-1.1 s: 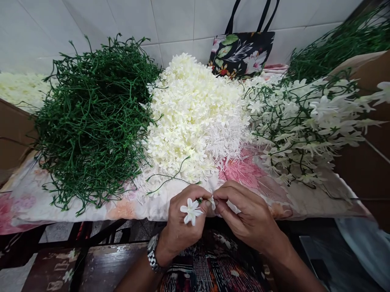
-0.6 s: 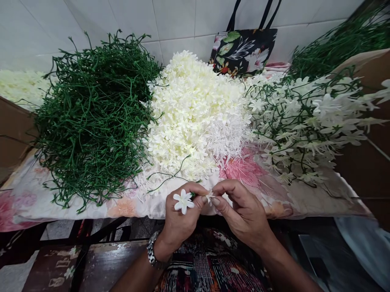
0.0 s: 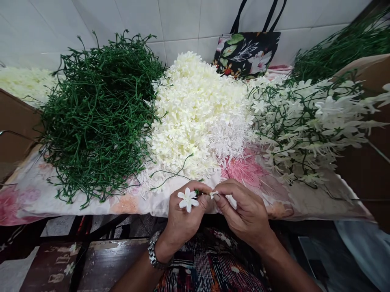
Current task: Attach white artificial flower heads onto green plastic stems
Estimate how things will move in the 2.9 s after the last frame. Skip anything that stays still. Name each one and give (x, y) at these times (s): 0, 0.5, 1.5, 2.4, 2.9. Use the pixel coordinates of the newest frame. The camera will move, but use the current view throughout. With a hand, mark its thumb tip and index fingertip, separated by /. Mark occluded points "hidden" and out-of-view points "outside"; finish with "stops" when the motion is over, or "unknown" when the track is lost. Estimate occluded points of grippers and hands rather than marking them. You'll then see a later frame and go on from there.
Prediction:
green stem with white flower: (190, 197) (188, 200) (195, 193) (191, 189) (195, 193)
small white flower head: (214, 194) (219, 194) (207, 186) (208, 186) (208, 190)
left hand: (208, 194)/(211, 194) (204, 194)/(213, 195) (201, 188)/(200, 203) (201, 187)/(205, 197) (199, 190)/(205, 198)
right hand: (218, 194)/(215, 198) (223, 193)/(224, 200) (212, 186)/(211, 193) (211, 187)/(210, 192) (213, 189)/(207, 194)

